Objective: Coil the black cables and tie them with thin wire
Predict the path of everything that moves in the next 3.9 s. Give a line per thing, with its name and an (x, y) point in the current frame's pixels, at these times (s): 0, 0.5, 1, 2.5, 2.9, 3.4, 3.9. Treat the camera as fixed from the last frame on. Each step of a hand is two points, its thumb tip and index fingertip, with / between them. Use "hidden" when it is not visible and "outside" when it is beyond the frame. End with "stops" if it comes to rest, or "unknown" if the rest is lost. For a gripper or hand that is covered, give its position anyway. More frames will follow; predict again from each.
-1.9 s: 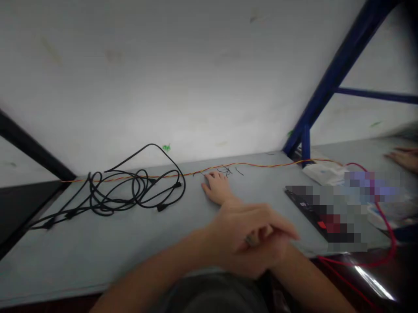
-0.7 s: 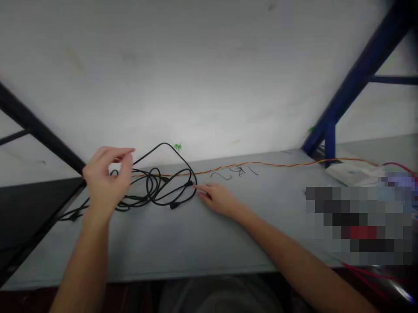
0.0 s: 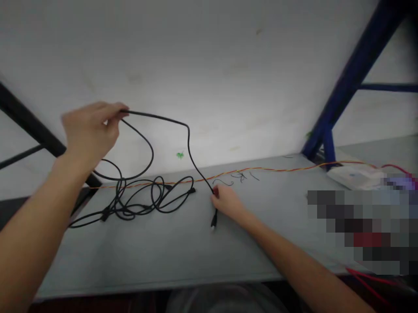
black HDMI cable: (153, 139) (204, 130) (202, 162) (218, 177) (209, 197) (241, 213) (222, 206)
tangled black cables: (140, 199) (140, 199) (140, 199) (140, 199) (140, 199) (140, 199) (155, 189)
left hand: (126, 113)/(121, 109) (208, 63)/(187, 81) (217, 108)/(219, 108) (196, 161)/(181, 138) (192, 163)/(204, 164) (228, 201)/(230, 189) (172, 192)/(170, 178)
right hand: (215, 195)/(212, 192) (219, 174)/(215, 169) (217, 172)/(212, 184) (210, 179)/(208, 182) (217, 193)/(217, 196) (243, 199)/(246, 201) (236, 198)/(241, 198)

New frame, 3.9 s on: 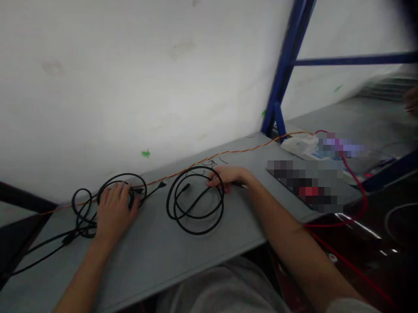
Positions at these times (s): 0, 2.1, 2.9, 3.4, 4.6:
black HDMI cable: (195, 200) (182, 201) (179, 206) (182, 207) (183, 211)
left hand: (139, 199)/(134, 185) (166, 177)/(169, 183) (166, 179)/(171, 182) (172, 203)/(171, 182) (144, 242)/(155, 236)
right hand: (205, 190)/(211, 187) (197, 175)/(196, 180) (189, 178)/(186, 177) (184, 176)/(183, 177) (189, 183)/(189, 184)

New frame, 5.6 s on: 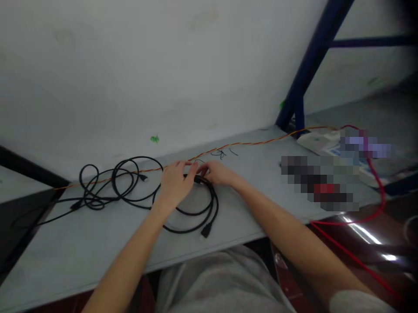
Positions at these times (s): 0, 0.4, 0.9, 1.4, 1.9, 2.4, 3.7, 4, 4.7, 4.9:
black HDMI cable: (191, 203) (189, 203) (186, 201) (187, 201) (186, 197) (171, 176) (185, 185) (191, 188) (191, 196) (191, 196)
left hand: (195, 166)/(192, 166) (204, 175)/(198, 170) (166, 165)/(173, 157) (178, 198)/(172, 177) (204, 229)/(206, 226) (123, 184)/(125, 181) (160, 178)/(163, 180) (175, 169)/(174, 172) (148, 169)/(158, 162) (167, 182)/(168, 170)
right hand: (204, 180)/(197, 178) (206, 177)/(197, 179) (195, 183)/(197, 175) (194, 182)/(191, 178) (196, 169)/(195, 167) (207, 147)/(215, 161) (200, 154)/(196, 161) (198, 158)/(201, 168) (202, 168)/(202, 167) (202, 172)/(202, 169)

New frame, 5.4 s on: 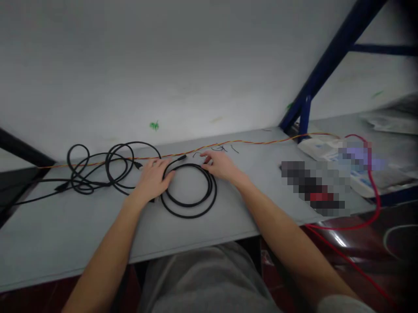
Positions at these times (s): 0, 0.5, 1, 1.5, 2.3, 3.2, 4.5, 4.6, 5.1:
black HDMI cable: (189, 190) (188, 195) (186, 199) (185, 199) (187, 201) (197, 187) (189, 181) (188, 182) (189, 185)
left hand: (173, 172)/(174, 161) (171, 181)/(181, 171) (183, 181)/(190, 167) (190, 178)/(189, 173) (184, 175)/(187, 170) (204, 215)/(195, 208) (182, 202)/(196, 199) (181, 202)/(197, 198) (194, 207)/(199, 199)
right hand: (203, 166)/(200, 158) (196, 171)/(189, 168) (190, 172)/(187, 167) (194, 170)/(189, 169) (188, 178)/(191, 172) (201, 167)/(203, 164) (203, 167)/(203, 167) (203, 166)/(202, 164) (204, 166)/(199, 165)

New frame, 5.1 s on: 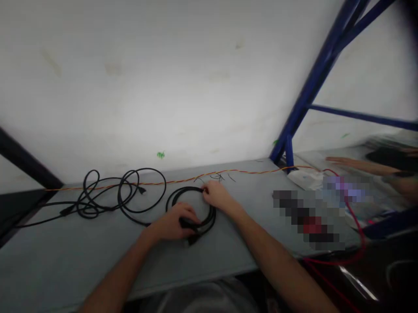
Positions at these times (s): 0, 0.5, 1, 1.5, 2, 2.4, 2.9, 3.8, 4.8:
black HDMI cable: (191, 211) (194, 213) (195, 209) (195, 209) (186, 201) (185, 199) stops
left hand: (196, 235)/(201, 226) (202, 239)/(202, 229) (201, 229)/(207, 219) (201, 228)/(207, 220) (190, 216)/(196, 209) (188, 214)/(192, 210) (191, 215)/(194, 213) (190, 221)/(192, 213) (184, 215)/(188, 213)
right hand: (206, 192)/(201, 192) (212, 198)/(205, 194) (212, 193)/(207, 194) (207, 193)/(207, 194) (201, 189)/(198, 183) (201, 217)/(194, 216) (195, 221)/(193, 213) (192, 216)/(191, 214) (187, 215)/(189, 212)

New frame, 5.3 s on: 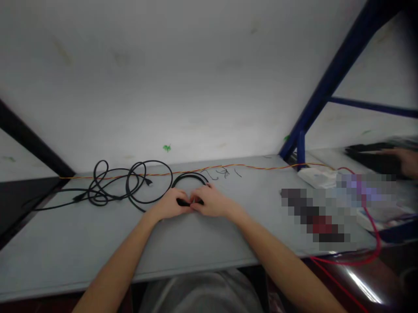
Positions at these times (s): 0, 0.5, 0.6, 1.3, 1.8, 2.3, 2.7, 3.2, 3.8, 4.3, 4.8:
black HDMI cable: (190, 190) (192, 190) (192, 191) (190, 192) (194, 199) stops
left hand: (193, 210)/(193, 208) (191, 211)/(190, 202) (191, 211)/(190, 202) (182, 191)/(183, 181) (190, 196)/(188, 184) (188, 194)/(188, 182) (185, 193)/(188, 182) (187, 217)/(186, 182) (182, 210)/(184, 185) (181, 208)/(184, 187) (182, 210)/(185, 196)
right hand: (192, 207)/(193, 205) (194, 205)/(196, 205) (193, 201)/(195, 200) (198, 197)/(202, 184) (205, 189)/(203, 185) (193, 196)/(195, 181) (193, 222)/(192, 217) (193, 220)/(192, 217) (201, 219)/(196, 215) (193, 208)/(190, 209) (218, 181)/(216, 181)

